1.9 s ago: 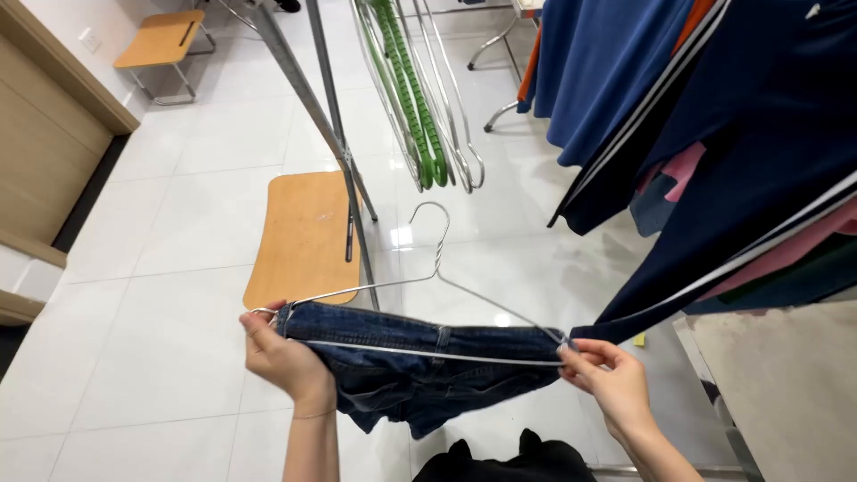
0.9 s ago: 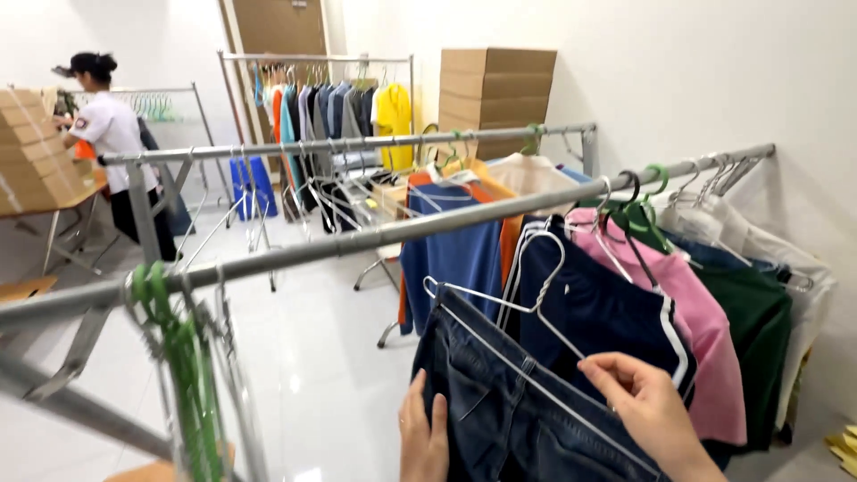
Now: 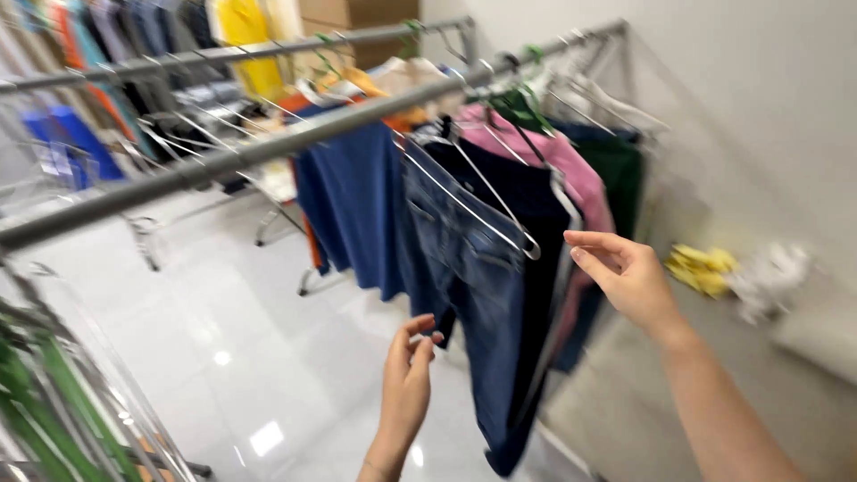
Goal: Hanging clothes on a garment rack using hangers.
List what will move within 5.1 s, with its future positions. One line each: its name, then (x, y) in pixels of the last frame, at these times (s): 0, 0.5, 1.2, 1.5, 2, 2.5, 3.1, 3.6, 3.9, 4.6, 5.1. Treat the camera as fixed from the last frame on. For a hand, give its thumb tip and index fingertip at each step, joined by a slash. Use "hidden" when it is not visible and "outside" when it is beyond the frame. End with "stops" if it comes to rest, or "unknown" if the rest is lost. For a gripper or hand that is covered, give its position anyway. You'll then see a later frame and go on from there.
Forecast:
left hand: (426, 341)/(434, 320) (617, 430)/(629, 398) outside outside outside outside outside outside outside outside outside
right hand: (575, 254)/(566, 236) outside unknown

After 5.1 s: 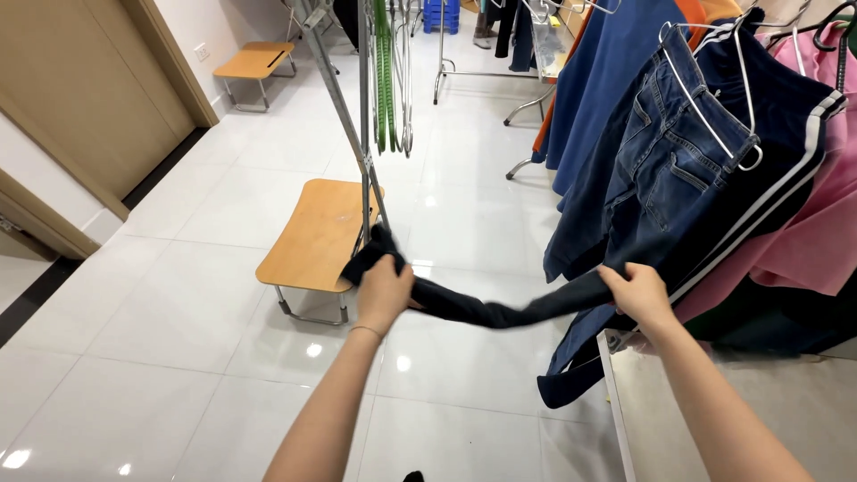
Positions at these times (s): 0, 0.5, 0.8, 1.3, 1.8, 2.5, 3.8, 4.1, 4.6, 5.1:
black graphic T-shirt: (495, 311) (464, 296) (474, 298) (444, 288) (464, 327) (448, 347) (413, 211) (396, 231) (394, 286) (396, 250)
silver wire hanger: hidden hidden hidden hidden hidden hidden (388, 64) (408, 68) (530, 233) (469, 303)
left hand: (408, 267)/(398, 268) (359, 223)/(356, 231) (483, 307)/(467, 251) (422, 222)/(430, 225) (446, 337)/(457, 335) (495, 340)/(490, 289) (396, 206)/(406, 203) (376, 223)/(389, 220) (372, 239)/(390, 220) (432, 292)/(450, 284)
right hand: (601, 269)/(607, 284) (572, 235)/(571, 241) (471, 251)/(472, 267) (471, 371)/(482, 376) (481, 258)/(462, 269) (501, 303)/(502, 307) (385, 41)/(386, 62) (414, 41)/(409, 56) (543, 257)/(551, 231) (484, 337)/(482, 311)

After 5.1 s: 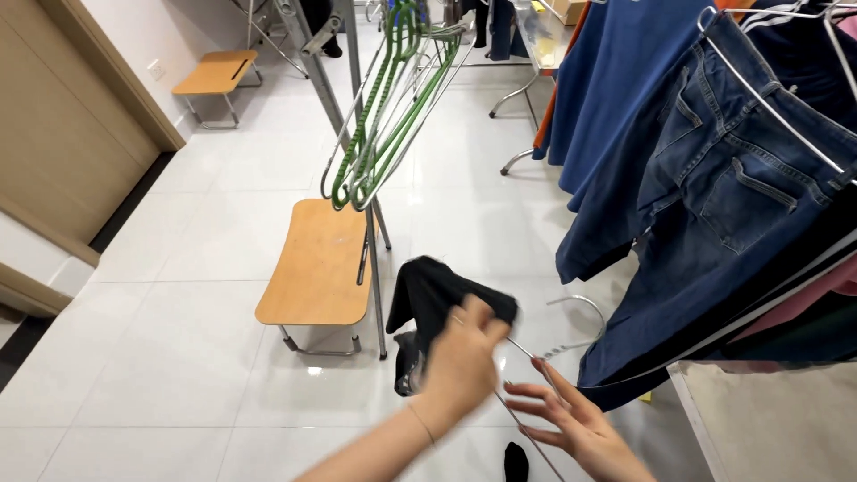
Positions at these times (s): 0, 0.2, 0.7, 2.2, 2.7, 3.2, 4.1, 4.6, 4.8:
black graphic T-shirt: (435, 308) (444, 314) (475, 392) (586, 295) (636, 185) (637, 206) stops
silver wire hanger: (536, 368) (538, 354) (541, 346) (657, 212) (733, 47) (712, 59) stops
left hand: (482, 350)/(501, 339) (507, 387)/(532, 355) (453, 308)/(445, 316) (525, 170)/(535, 171) (625, 108)/(625, 65) (615, 178)/(624, 140) outside unknown
right hand: (549, 395)/(534, 358) (555, 387)/(546, 344) (571, 443)/(566, 454) (754, 237)/(755, 240) (815, 79)/(815, 98) (817, 200)/(833, 171) unknown

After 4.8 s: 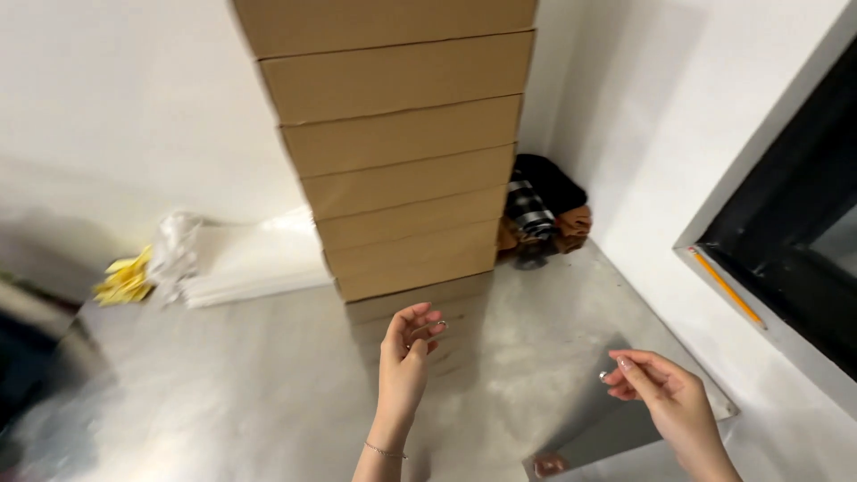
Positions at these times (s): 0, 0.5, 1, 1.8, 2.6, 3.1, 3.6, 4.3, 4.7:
black and white plaid pants: (529, 208) (529, 208) (519, 194) (514, 319) outside outside hidden outside outside
left hand: (417, 345)/(429, 310) (478, 263)/(490, 243) (475, 290)/(476, 273) (529, 353)/(471, 303) outside outside outside unknown
right hand: (625, 364)/(610, 357) (600, 282)/(595, 281) (532, 209)/(534, 222) (499, 299)/(488, 320) outside outside unknown

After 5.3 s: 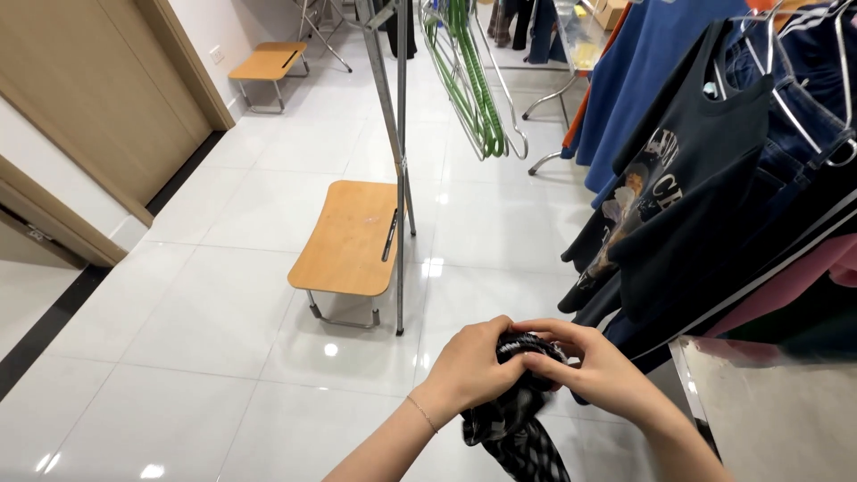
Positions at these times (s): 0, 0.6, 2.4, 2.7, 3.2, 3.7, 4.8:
black and white plaid pants: (516, 395) (525, 330) (407, 327) (432, 341) (423, 353) (392, 367) (684, 195)
silver wire hanger: hidden (498, 60) (528, 337) (542, 326) (610, 312) (459, 287) (746, 40)
left hand: (523, 355)/(507, 354) (476, 349)/(494, 340) (414, 264)/(418, 258) (481, 278)/(477, 226) (450, 271)/(411, 266) (329, 283)/(292, 286) (587, 211)/(581, 176)
right hand: (524, 356)/(507, 331) (560, 262)/(541, 263) (593, 415)/(578, 375) (605, 419)/(584, 370) (486, 394)/(468, 356) (511, 384)/(508, 362) (788, 129)/(788, 128)

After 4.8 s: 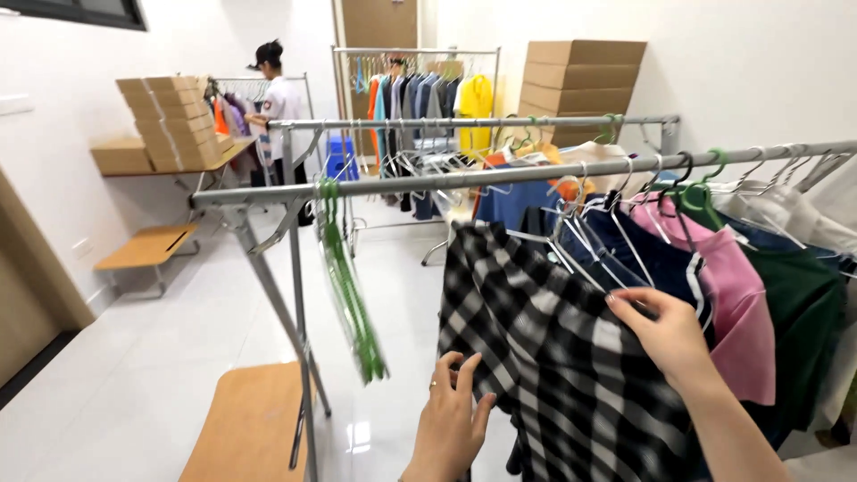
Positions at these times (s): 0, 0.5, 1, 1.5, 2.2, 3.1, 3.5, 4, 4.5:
black and white plaid pants: (562, 368) (533, 339) stops
silver wire hanger: (556, 254) (548, 223) (551, 220) hidden hidden hidden hidden hidden hidden
left hand: (489, 395)/(475, 360) (503, 339)/(491, 316) (564, 451)/(562, 426) outside unknown
right hand: (610, 302)/(610, 299) (572, 279)/(574, 264) outside/(766, 481) outside unknown

